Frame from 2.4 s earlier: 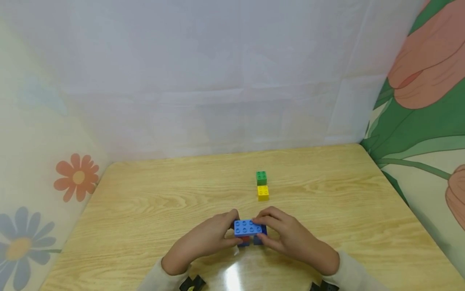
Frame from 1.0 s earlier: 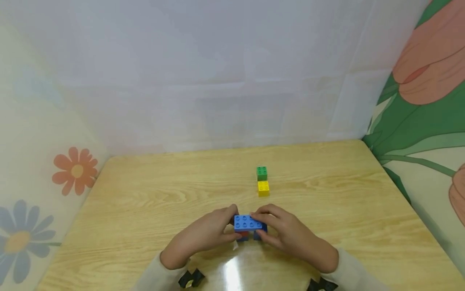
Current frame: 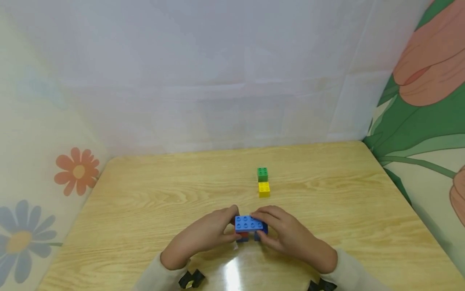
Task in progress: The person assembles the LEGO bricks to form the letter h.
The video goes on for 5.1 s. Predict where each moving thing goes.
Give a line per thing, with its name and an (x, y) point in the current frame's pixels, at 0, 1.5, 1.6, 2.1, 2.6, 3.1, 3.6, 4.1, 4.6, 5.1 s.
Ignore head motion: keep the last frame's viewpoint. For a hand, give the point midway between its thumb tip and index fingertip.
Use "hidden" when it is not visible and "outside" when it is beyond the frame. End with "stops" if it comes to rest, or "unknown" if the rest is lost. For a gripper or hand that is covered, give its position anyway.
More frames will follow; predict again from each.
right hand: (239, 223) (236, 224) (236, 222) (239, 218) (255, 184) (252, 185) (252, 186) (253, 186) (252, 185) (247, 188)

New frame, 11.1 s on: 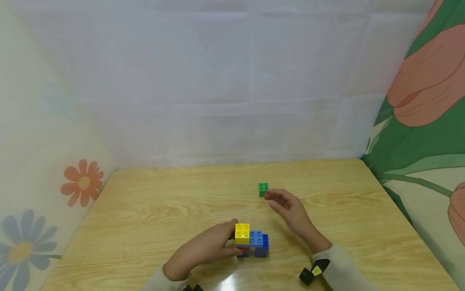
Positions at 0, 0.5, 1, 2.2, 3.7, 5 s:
blue and red LEGO assembly: (251, 243) (252, 243) (252, 244) (252, 243) (253, 235) (249, 223)
yellow LEGO brick: (242, 234) (243, 234) (243, 234) (243, 234) (244, 225) (241, 215)
green LEGO brick: (263, 189) (263, 189) (263, 189) (261, 192) (264, 185) (241, 201)
left hand: (229, 241) (229, 241) (229, 241) (229, 241) (231, 234) (227, 222)
right hand: (254, 196) (254, 186) (253, 186) (250, 189) (253, 182) (234, 195)

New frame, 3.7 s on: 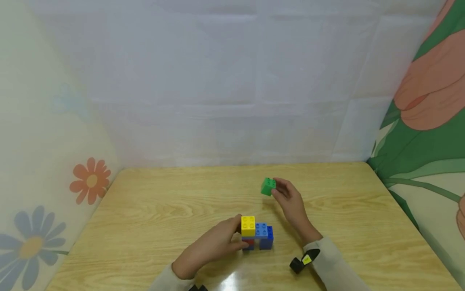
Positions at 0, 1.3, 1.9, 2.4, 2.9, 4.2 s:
blue and red LEGO assembly: (256, 236) (253, 224) stops
yellow LEGO brick: (248, 226) (245, 216) stops
green LEGO brick: (268, 187) (247, 201) (246, 204) stops
left hand: (234, 235) (231, 222) stops
right hand: (258, 183) (239, 196) (236, 199) (233, 201) stops

